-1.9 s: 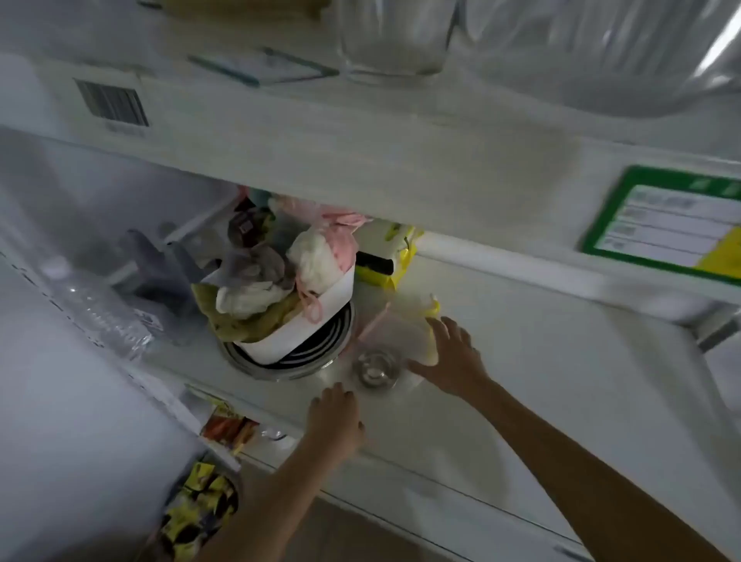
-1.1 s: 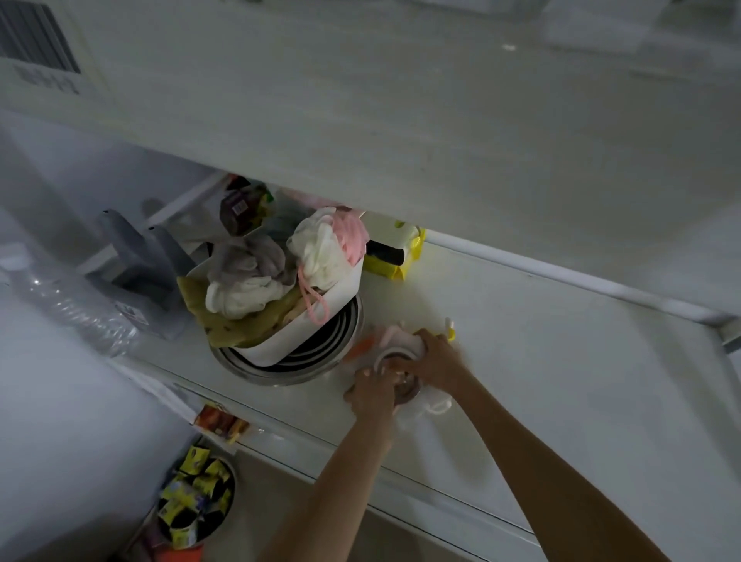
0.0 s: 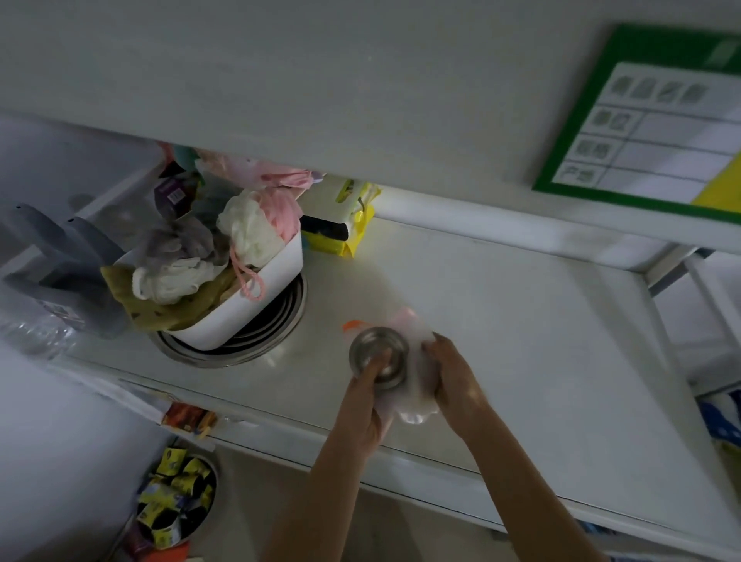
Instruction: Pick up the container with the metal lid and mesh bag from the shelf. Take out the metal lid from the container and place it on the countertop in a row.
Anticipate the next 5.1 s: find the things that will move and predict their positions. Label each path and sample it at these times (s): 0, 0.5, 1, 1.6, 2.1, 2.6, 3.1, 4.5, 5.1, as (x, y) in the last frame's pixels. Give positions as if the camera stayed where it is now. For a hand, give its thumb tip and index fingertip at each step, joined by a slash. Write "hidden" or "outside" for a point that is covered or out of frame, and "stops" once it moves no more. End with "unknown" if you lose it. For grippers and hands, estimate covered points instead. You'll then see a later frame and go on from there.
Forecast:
small round metal lid: hidden hidden hidden hidden (496, 356) (487, 307) stops
large round metal lid: (379, 356) (417, 380) (429, 376) (429, 379) (426, 380) (389, 370) (414, 375) (443, 399) hidden
mesh bag with yellow trim: hidden hidden hidden (479, 390) (484, 383) (452, 379) (476, 409) (493, 464) (526, 460)
mesh bag with yellow trim: hidden hidden hidden hidden (474, 423) (427, 422) (442, 438) (448, 448) (504, 425)
mesh bag with pink trim: (415, 362) (451, 381) (458, 379) (448, 365) (447, 363) (414, 351) (443, 367) (469, 395) (476, 382)
mesh bag with orange trim: (355, 331) (413, 337) (429, 340) (421, 350) (414, 353) (385, 335) (416, 340) (442, 368) (453, 364)
left hand: (392, 358)/(398, 351) (439, 388)/(447, 375) (464, 373)/(464, 355) (454, 366)/(464, 358) (464, 379)/(452, 364) (428, 372)/(415, 355) (454, 396)/(449, 377) (477, 430)/(463, 399) (498, 442)/(470, 402)
right hand: (422, 342)/(414, 340) (446, 354)/(453, 345) (489, 357)/(481, 335) (491, 384)/(481, 389) (522, 366)/(506, 374) (504, 310)/(499, 320) (497, 289)/(501, 287) (504, 358)/(504, 362) (487, 411)/(489, 416)

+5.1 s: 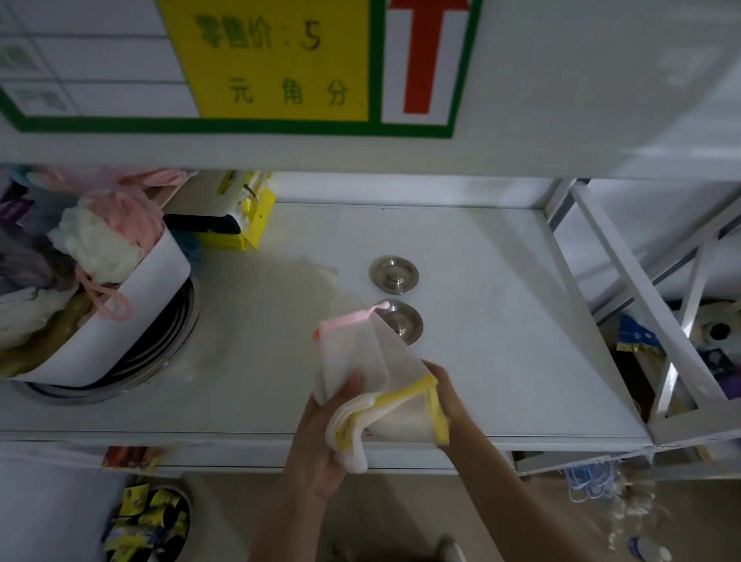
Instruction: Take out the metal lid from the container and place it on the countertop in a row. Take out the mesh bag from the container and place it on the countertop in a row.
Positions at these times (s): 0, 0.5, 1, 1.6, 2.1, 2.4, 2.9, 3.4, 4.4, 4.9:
large round metal lid: hidden hidden (407, 365) (397, 377) (405, 382) stops
mesh bag with yellow trim: (411, 417) (404, 452) (380, 442) (374, 409) (363, 398) (397, 378) (448, 385) (444, 362) (460, 296) (460, 293)
mesh bag with yellow trim: (388, 388) (390, 369) (356, 369) (324, 368) (311, 357) (340, 344) (380, 323) (389, 306) (424, 356) (497, 350)
mesh bag with pink trim: (353, 353) (345, 358) (316, 380) (284, 390) (266, 379) (295, 360) (361, 327) (391, 311) (402, 332) (472, 324)
mesh bag with orange trim: (318, 342) (313, 358) (295, 403) hidden hidden hidden (306, 343) (321, 330) (342, 335) (403, 328)
left hand: (365, 409)/(366, 372) (359, 370)/(369, 367) (335, 397)/(335, 394) (303, 394)/(314, 388) (300, 381)/(295, 375) (321, 361)/(314, 353) (359, 341)/(362, 342) (376, 333)/(382, 326) (397, 342)/(396, 357) (442, 333)/(452, 348)
right hand: (400, 374)/(395, 379) (400, 387)/(391, 381) (430, 358)/(425, 358) (414, 382)/(417, 380) (437, 365)/(445, 363) (439, 393)/(427, 388) (460, 375)/(468, 389) (463, 360)/(486, 354) (472, 264)/(472, 261) (513, 331)/(501, 323)

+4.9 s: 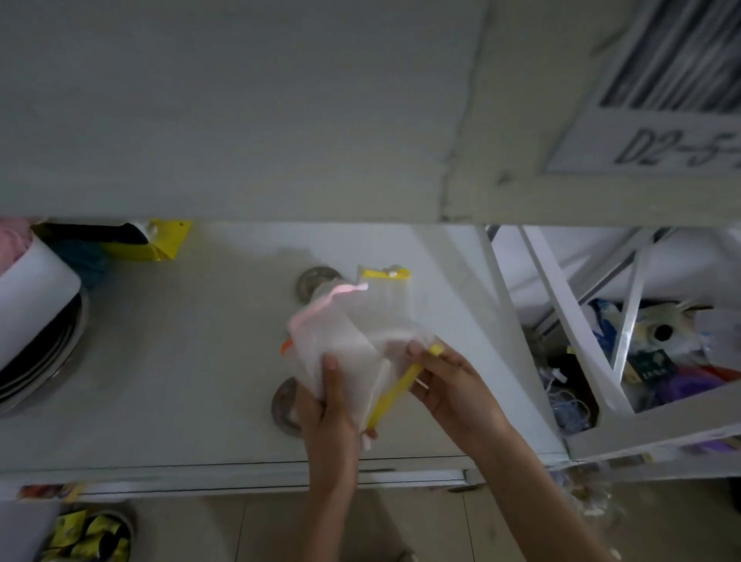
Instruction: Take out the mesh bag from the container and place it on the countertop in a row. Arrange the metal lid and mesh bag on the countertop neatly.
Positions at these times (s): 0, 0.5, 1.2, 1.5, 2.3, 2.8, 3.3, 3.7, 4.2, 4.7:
mesh bag with yellow trim: (397, 369) (486, 375) (447, 300) (457, 296) stops
mesh bag with pink trim: (338, 348) (318, 364) (347, 370) (384, 374) (386, 407) (409, 401) (409, 401) (409, 401) (409, 392) (401, 389)
mesh bag with orange trim: (291, 349) (276, 360) (305, 348) (344, 364) (283, 415) (357, 408) (463, 397) (485, 399) (476, 396) (476, 392)
left hand: (328, 354)/(350, 368) (310, 360)/(332, 380) (350, 370)/(357, 401) (386, 387)/(374, 399) (294, 405)/(305, 411) (356, 404)/(383, 415) (457, 420)/(442, 407) (479, 427)/(459, 409) (410, 402)/(401, 387) (409, 406)/(395, 368)
right hand: (410, 349)/(398, 341) (480, 319)/(476, 336) (445, 273)/(458, 258) (385, 342)/(372, 363) (398, 379)/(416, 332) (414, 358)/(411, 360) (479, 381)/(482, 346) (498, 364)/(499, 338) (484, 372)/(487, 343) (451, 407)/(458, 363)

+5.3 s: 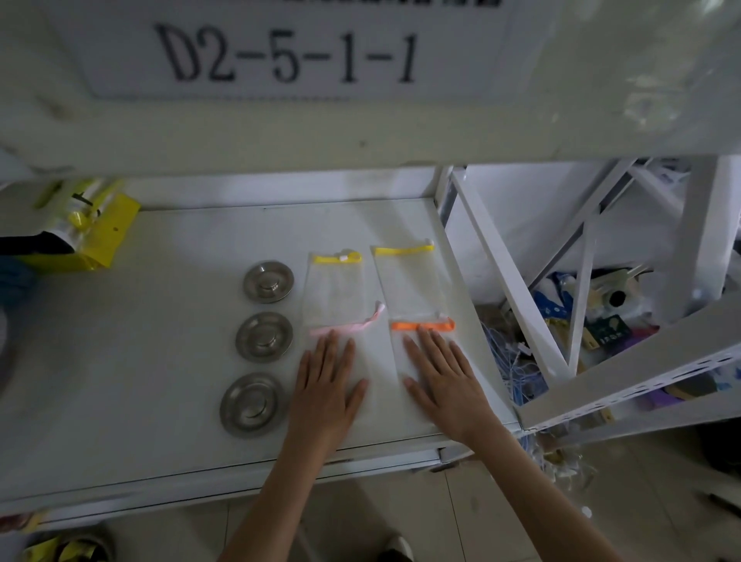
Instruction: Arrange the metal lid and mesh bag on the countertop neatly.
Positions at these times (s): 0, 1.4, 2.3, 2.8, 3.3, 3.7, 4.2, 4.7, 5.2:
medium round metal lid: (264, 336) (264, 336) (264, 336) (260, 338) (259, 338) (259, 338) (270, 318) stops
large round metal lid: (252, 404) (252, 404) (252, 404) (249, 403) (251, 401) (254, 398) (253, 398) (261, 387) (268, 384)
left hand: (360, 382)/(347, 348) (367, 326)/(346, 298) (366, 330)/(347, 291) (271, 450)/(252, 409) (279, 450)/(258, 406) (278, 444)/(260, 403) (281, 440)/(260, 401) (290, 428)/(267, 390) (298, 425)/(269, 387)
right hand: (407, 378)/(411, 336) (337, 270)/(347, 248) (393, 327)/(404, 293) (267, 329)/(271, 300) (260, 307)/(272, 275) (251, 319)/(257, 295) (256, 360)/(262, 321) (266, 350)/(259, 321) (272, 343)/(261, 320)

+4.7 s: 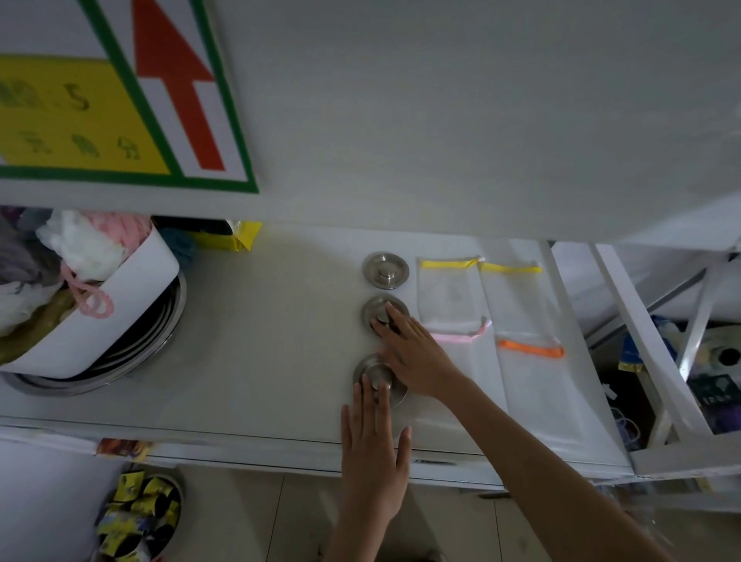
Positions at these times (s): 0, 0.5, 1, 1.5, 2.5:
left hand: (407, 421)/(382, 383) (411, 420)/(384, 379) (409, 417)/(386, 377) (461, 472)/(445, 428) (461, 463)/(447, 412)
right hand: (383, 346)/(376, 318) (388, 340)/(377, 317) (435, 358)/(429, 332) (463, 404)/(456, 370) (468, 401)/(462, 365)

